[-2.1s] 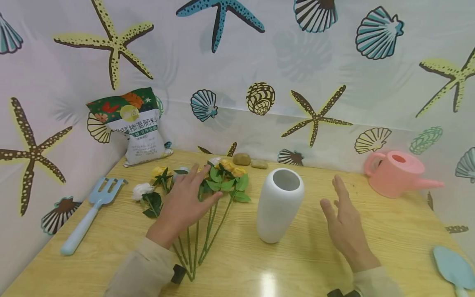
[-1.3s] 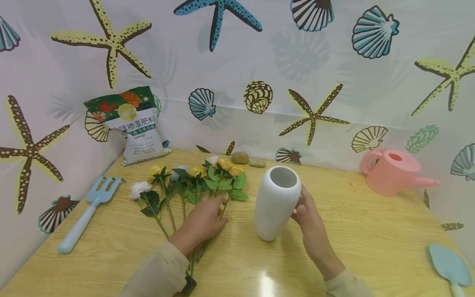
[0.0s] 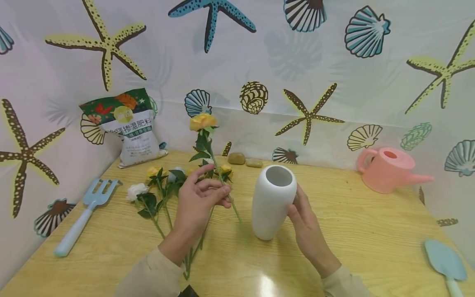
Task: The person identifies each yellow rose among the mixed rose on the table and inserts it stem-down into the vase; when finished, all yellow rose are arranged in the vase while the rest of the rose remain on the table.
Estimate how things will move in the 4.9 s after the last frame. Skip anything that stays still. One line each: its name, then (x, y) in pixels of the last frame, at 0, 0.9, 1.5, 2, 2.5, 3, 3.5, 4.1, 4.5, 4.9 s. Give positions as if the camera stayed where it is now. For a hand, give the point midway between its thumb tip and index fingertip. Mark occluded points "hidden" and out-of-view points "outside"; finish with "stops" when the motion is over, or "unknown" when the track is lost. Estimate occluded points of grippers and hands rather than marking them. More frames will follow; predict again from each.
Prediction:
yellow rose: (203, 125) (131, 137) (180, 121) (237, 138) (266, 160) (273, 168) stops
left hand: (218, 173) (216, 152) (243, 156) (260, 169) (256, 167) (257, 170) (237, 178) (215, 197) (212, 203) (216, 210)

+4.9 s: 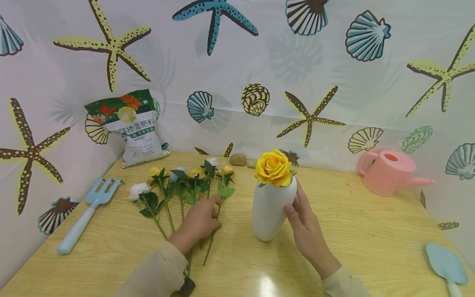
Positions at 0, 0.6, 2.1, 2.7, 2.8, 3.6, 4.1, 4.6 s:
yellow rose: (227, 172) (228, 160) (153, 105) (192, 107) (192, 109) (199, 124) (199, 126) (231, 134)
left hand: (217, 211) (218, 194) (221, 147) (244, 158) (246, 160) (244, 163) (226, 147) (244, 158)

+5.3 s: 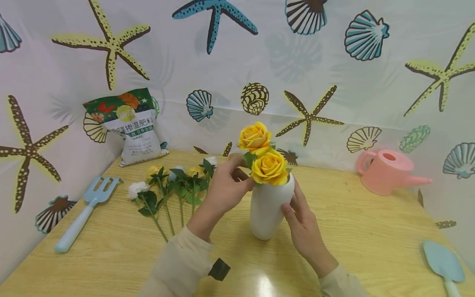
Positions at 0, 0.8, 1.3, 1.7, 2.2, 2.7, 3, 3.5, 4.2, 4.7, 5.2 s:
yellow rose: (195, 172) (195, 172) (195, 172) (195, 172) (196, 172) (195, 144) (187, 106) (105, 88) (150, 104) (185, 109) (142, 102)
left hand: (250, 170) (203, 165) (190, 193) (194, 200) (194, 203) (196, 181) (205, 157) (186, 134) (211, 137) (230, 145) (211, 137)

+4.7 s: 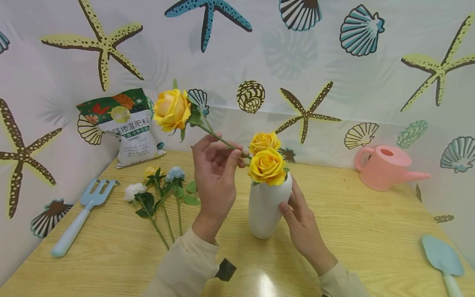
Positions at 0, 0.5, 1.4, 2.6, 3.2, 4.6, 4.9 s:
yellow rose: (173, 111) (123, 106) (180, 106) (198, 100) (227, 108) (236, 118) (245, 123)
left hand: (225, 145) (204, 138) (227, 141) (238, 143) (249, 156) (245, 144) (249, 151)

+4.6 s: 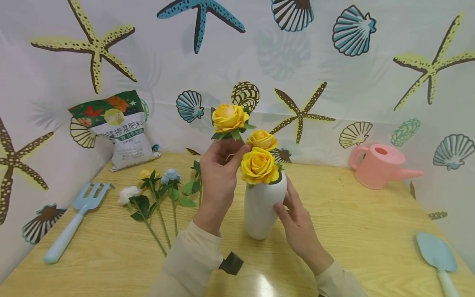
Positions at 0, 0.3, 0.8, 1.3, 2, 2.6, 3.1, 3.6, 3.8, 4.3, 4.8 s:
yellow rose: (229, 120) (240, 125) (252, 135) stops
yellow rose: (145, 176) (145, 176) (145, 176) (145, 176) (145, 176) (145, 176) (146, 178) (142, 136) (134, 104) (51, 83) (108, 95)
left hand: (239, 145) (243, 152) (243, 164) (241, 164) (196, 168) (160, 194) (163, 202) (162, 171) (167, 158) (164, 140) (195, 147)

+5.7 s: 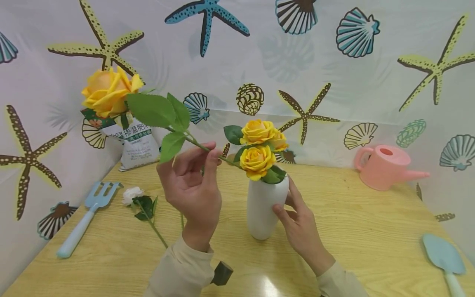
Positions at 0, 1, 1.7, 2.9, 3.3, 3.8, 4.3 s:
yellow rose: (111, 93) (120, 98) (173, 104) (167, 119) (184, 120) (204, 122) (211, 123)
left hand: (198, 146) (202, 147) (231, 158) (211, 149) (220, 151) (229, 156) (227, 152)

